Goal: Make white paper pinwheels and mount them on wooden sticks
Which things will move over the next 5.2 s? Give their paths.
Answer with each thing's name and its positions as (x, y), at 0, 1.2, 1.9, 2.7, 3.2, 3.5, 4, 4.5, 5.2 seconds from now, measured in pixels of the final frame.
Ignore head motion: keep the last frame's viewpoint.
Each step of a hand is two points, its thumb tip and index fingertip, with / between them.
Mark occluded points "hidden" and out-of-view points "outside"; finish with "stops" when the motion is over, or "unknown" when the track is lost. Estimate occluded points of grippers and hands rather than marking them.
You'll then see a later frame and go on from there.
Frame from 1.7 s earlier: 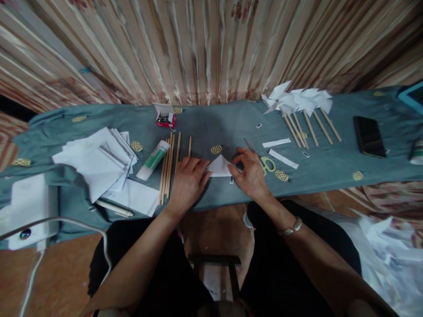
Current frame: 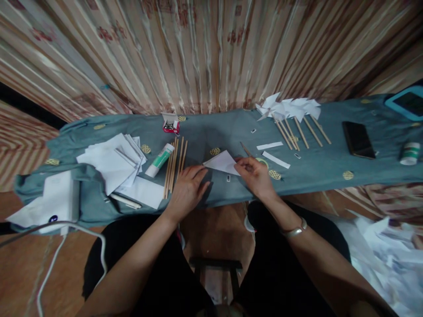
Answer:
white paper square: (223, 164) (222, 164) (218, 173) (229, 179) stops
left hand: (208, 182)/(209, 172) (217, 172)/(215, 161) (210, 171)/(212, 164) (218, 183)/(225, 183) (219, 181)/(219, 176) (223, 187)/(230, 177) (230, 203)/(234, 183) (230, 204)/(234, 183) (214, 203)/(217, 185)
right hand: (235, 166)/(236, 167) (233, 173)/(234, 164) (235, 180)/(228, 180) (237, 190)/(230, 189) (241, 179)/(237, 178) (240, 180)/(239, 177) (241, 179)/(240, 175) (240, 178)/(240, 175) (248, 182)/(240, 173)

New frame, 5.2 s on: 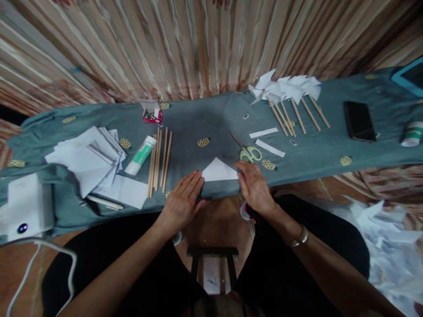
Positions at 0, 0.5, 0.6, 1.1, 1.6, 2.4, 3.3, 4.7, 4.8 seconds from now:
white paper square: (218, 172) (217, 171) (216, 173) (213, 162) (211, 166) (173, 126) (179, 127) (184, 129) (184, 129)
scissors with light green handles: (246, 150) (246, 150) (246, 150) (246, 150) (246, 150) (234, 140) (204, 175) stops
left hand: (203, 198)/(206, 179) (200, 193)/(200, 178) (200, 189)/(200, 174) (201, 161)/(203, 171) (204, 169)/(203, 168) (166, 131)/(166, 131) (169, 128)/(169, 135) (174, 132)/(175, 137) (174, 132)/(175, 137)
right hand: (239, 174)/(230, 165) (226, 176)/(226, 167) (222, 177)/(224, 170) (222, 172)/(223, 173) (227, 173)/(225, 165) (233, 150)/(234, 141) (196, 182)/(193, 178) (191, 186)/(196, 180) (191, 187)/(197, 180)

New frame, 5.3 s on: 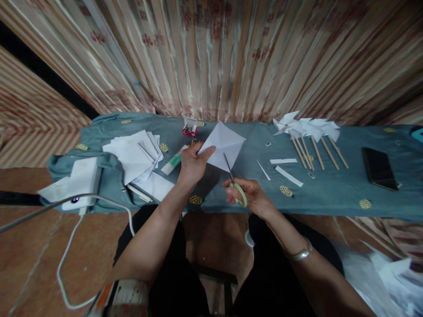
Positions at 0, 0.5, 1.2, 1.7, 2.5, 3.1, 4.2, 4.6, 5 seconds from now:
white paper square: (222, 146) (222, 146) (220, 149) (235, 173) (232, 159) (214, 144) (226, 151) stops
scissors with light green handles: (233, 183) (233, 182) (266, 167) (262, 166) (264, 161) (238, 193) (239, 190) stops
left hand: (215, 147)/(212, 153) (215, 147)/(212, 153) (215, 151)/(211, 152) (231, 172)/(227, 166) (235, 164)/(228, 162) (215, 149)/(210, 149) (223, 158)/(220, 160) stops
right hand: (222, 192)/(224, 189) (222, 192)/(225, 191) (252, 170)/(251, 167) (245, 174)/(250, 165) (244, 162)/(249, 161) (225, 200)/(227, 194) (228, 195)/(228, 198) stops

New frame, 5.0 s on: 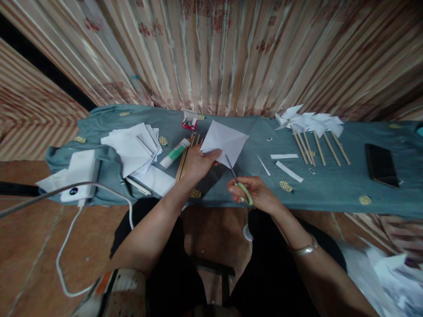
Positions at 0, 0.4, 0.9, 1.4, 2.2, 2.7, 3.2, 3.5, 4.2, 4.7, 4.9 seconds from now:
white paper square: (224, 144) (226, 145) (226, 146) (226, 147) (226, 147) (228, 150) (233, 156) (235, 149) (240, 155) (223, 133) (225, 135)
scissors with light green handles: (237, 182) (238, 182) (238, 181) (238, 180) (237, 180) (269, 161) (262, 160) (263, 157) (271, 154) (244, 181) (242, 181)
left hand: (221, 151)/(218, 153) (223, 152)/(219, 155) (224, 154)/(220, 156) (224, 154)/(220, 156) (224, 154)/(220, 155) (225, 158)/(221, 156) (231, 162)/(227, 153) (235, 157)/(229, 153) (231, 159)/(228, 160) (216, 137)/(209, 145) (217, 139)/(210, 147)
right hand: (225, 191)/(229, 192) (226, 190)/(229, 191) (225, 189)/(229, 191) (226, 188)/(228, 190) (225, 187)/(230, 191) (256, 162)/(252, 162) (245, 168)/(247, 163) (244, 162)/(248, 160) (249, 160)/(255, 158) (236, 183)/(230, 185) (231, 186)/(228, 188)

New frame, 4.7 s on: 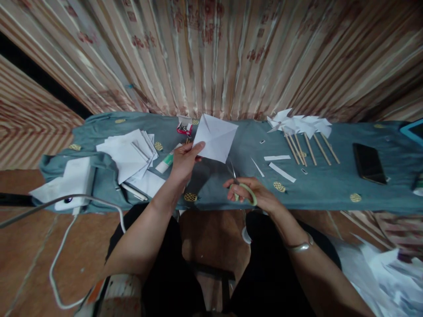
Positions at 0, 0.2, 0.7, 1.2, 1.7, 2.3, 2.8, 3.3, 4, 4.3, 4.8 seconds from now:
white paper square: (215, 138) (218, 140) (222, 144) (221, 144) (221, 143) (224, 146) (224, 146) (223, 146) (215, 139) (225, 151) (233, 170)
scissors with light green handles: (237, 183) (235, 184) (236, 182) (236, 182) (235, 182) (235, 180) (235, 180) (235, 179) (242, 181) (269, 161) (264, 162)
left hand: (208, 142)/(203, 150) (210, 144)/(204, 152) (214, 148)/(207, 157) (213, 148)/(205, 158) (212, 147)/(206, 157) (215, 150)/(208, 159) (216, 150)/(209, 159) (215, 151)/(208, 159) (209, 144)/(204, 149) (216, 152)/(212, 156) (224, 167)/(221, 169)
right hand: (229, 186)/(225, 188) (225, 189)/(222, 191) (227, 185)/(223, 189) (226, 189)/(225, 190) (225, 188)/(226, 190) (224, 187)/(225, 188) (224, 185)/(226, 188) (224, 185)/(227, 189) (233, 188)/(234, 192) (252, 163)/(252, 162) (247, 166)/(250, 159)

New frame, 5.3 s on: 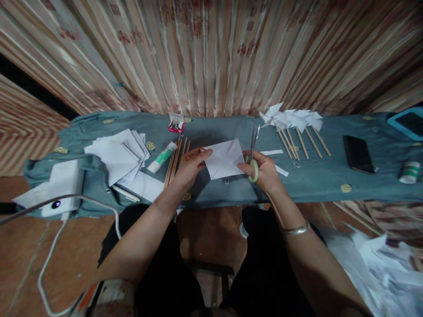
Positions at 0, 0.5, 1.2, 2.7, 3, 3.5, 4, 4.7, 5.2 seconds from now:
white paper square: (224, 159) (220, 152) (208, 143) (211, 144) (212, 143) (209, 142) (211, 145) stops
scissors with light green handles: (251, 158) (246, 156) (233, 166) (225, 179) stops
left hand: (214, 152)/(212, 152) (223, 163)/(217, 158) (211, 151)/(205, 151) (211, 153)/(206, 154) stops
right hand: (236, 165)/(240, 158) (228, 158)/(234, 155) (219, 165)/(221, 167) (213, 184)/(215, 188) stops

